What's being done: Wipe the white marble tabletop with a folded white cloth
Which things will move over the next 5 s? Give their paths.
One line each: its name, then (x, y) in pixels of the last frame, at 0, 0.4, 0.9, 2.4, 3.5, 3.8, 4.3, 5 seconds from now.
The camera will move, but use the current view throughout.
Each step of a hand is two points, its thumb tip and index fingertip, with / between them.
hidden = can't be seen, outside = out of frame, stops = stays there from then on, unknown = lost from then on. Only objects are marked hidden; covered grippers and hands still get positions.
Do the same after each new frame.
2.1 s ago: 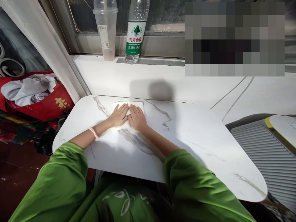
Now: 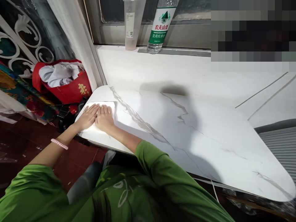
folded white cloth: (99, 117) (95, 116) (111, 93) (129, 97) (139, 130) (144, 114) (150, 97) (164, 147)
left hand: (96, 115)/(100, 107) (92, 113)/(96, 105) (110, 92)/(114, 87) (127, 95)/(131, 90) (138, 128)/(142, 120) (144, 111)/(147, 104) (149, 96)/(151, 91) (167, 142)/(171, 130)
right hand: (96, 117)/(100, 107) (93, 115)/(96, 106) (110, 93)/(113, 88) (129, 96)/(131, 91) (140, 131)/(139, 121) (147, 113)/(145, 108) (153, 97)/(150, 93) (170, 144)/(166, 131)

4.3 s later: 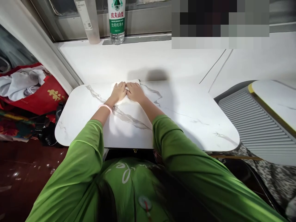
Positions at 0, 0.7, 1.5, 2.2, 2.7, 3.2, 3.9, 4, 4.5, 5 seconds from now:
folded white cloth: (127, 91) (145, 135) (151, 95) (204, 116) (186, 88) (184, 91) (175, 127) (175, 122) (165, 91) (164, 88)
left hand: (125, 90)/(126, 84) (146, 130)/(149, 118) (150, 93)/(151, 86) (208, 116)/(205, 104) (190, 84)/(188, 78) (188, 87)/(186, 81) (179, 126)/(179, 113) (179, 120)/(178, 108) (166, 87)/(166, 81) (166, 85)/(165, 78)
right hand: (128, 90)/(125, 87) (149, 131)/(144, 120) (151, 95)/(150, 88) (212, 118)/(202, 107) (192, 87)/(187, 80) (190, 89)/(185, 83) (182, 126)/(177, 113) (181, 121)/(175, 109) (169, 89)/(164, 83) (170, 86)/(164, 81)

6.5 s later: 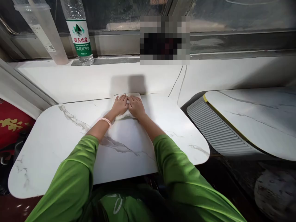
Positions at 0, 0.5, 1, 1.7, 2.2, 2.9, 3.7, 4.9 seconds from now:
folded white cloth: (127, 106) (127, 114) (123, 163) (111, 119) (109, 109) (103, 161) (93, 110) (47, 144)
left hand: (127, 103)/(128, 97) (127, 111)/(127, 104) (123, 160)/(124, 145) (109, 116)/(110, 109) (107, 107)/(109, 100) (100, 160)/(101, 144) (91, 107)/(92, 102) (41, 138)/(48, 131)
right hand: (130, 104)/(128, 99) (129, 112)/(128, 105) (125, 162)/(122, 146) (111, 117)/(110, 110) (110, 108)/(108, 102) (100, 169)/(101, 146) (89, 114)/(91, 103) (42, 151)/(46, 133)

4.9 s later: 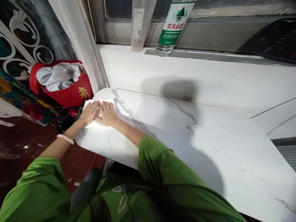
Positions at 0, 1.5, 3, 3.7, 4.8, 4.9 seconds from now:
folded white cloth: (99, 113) (115, 128) (136, 144) (155, 104) (174, 113) (174, 109)
left hand: (98, 107)/(101, 103) (114, 122)/(118, 115) (137, 139)/(140, 128) (154, 101)/(157, 95) (176, 110)/(179, 103) (176, 106)/(179, 100)
right hand: (95, 117)/(100, 104) (115, 125)/(116, 115) (138, 142)/(140, 128) (157, 103)/(158, 96) (178, 112)/(178, 104) (179, 108)/(178, 100)

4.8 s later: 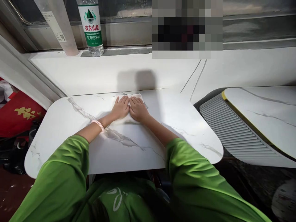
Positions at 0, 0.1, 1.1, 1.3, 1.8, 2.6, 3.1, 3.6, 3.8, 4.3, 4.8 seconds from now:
folded white cloth: (128, 109) (128, 105) (186, 147) (188, 142) (172, 108) (182, 128) (182, 142) (162, 108) (157, 100) (152, 111) (145, 145)
left hand: (128, 105)/(129, 99) (127, 102)/(129, 95) (192, 147)/(187, 131) (194, 141)/(190, 126) (177, 104)/(173, 97) (189, 125)/(184, 113) (188, 141)/(184, 126) (167, 104)/(165, 96) (161, 96)/(159, 90) (156, 107)/(155, 100) (149, 144)/(150, 131)
right hand: (130, 106)/(129, 99) (130, 103)/(129, 96) (193, 145)/(184, 133) (196, 140)/(186, 128) (178, 105)/(172, 98) (190, 127)/(184, 117) (191, 141)/(183, 129) (169, 106)/(164, 98) (162, 98)/(158, 92) (158, 109)/(154, 101) (151, 145)/(146, 131)

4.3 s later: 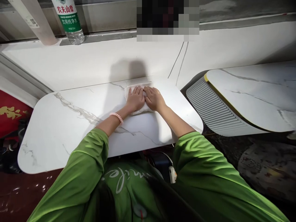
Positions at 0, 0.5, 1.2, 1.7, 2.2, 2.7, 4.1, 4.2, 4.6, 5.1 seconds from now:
folded white cloth: (140, 99) (135, 131) (123, 97) (121, 91) (114, 130) (107, 122) (86, 139) (84, 130) (79, 100) (69, 125)
left hand: (143, 95)/(142, 88) (138, 129)/(138, 117) (122, 95)/(124, 89) (120, 89)/(122, 83) (115, 126)/(118, 116) (107, 119)/(110, 111) (85, 137)/(86, 125) (81, 126)/(84, 117) (75, 98)/(79, 91) (65, 124)/(68, 115)
right hand: (145, 96)/(142, 89) (140, 130)/(135, 118) (125, 96)/(122, 91) (123, 89)/(121, 84) (116, 129)/(117, 117) (109, 121)/(109, 112) (87, 139)/(85, 127) (84, 128)/(82, 119) (77, 98)/(77, 93) (67, 126)/(67, 115)

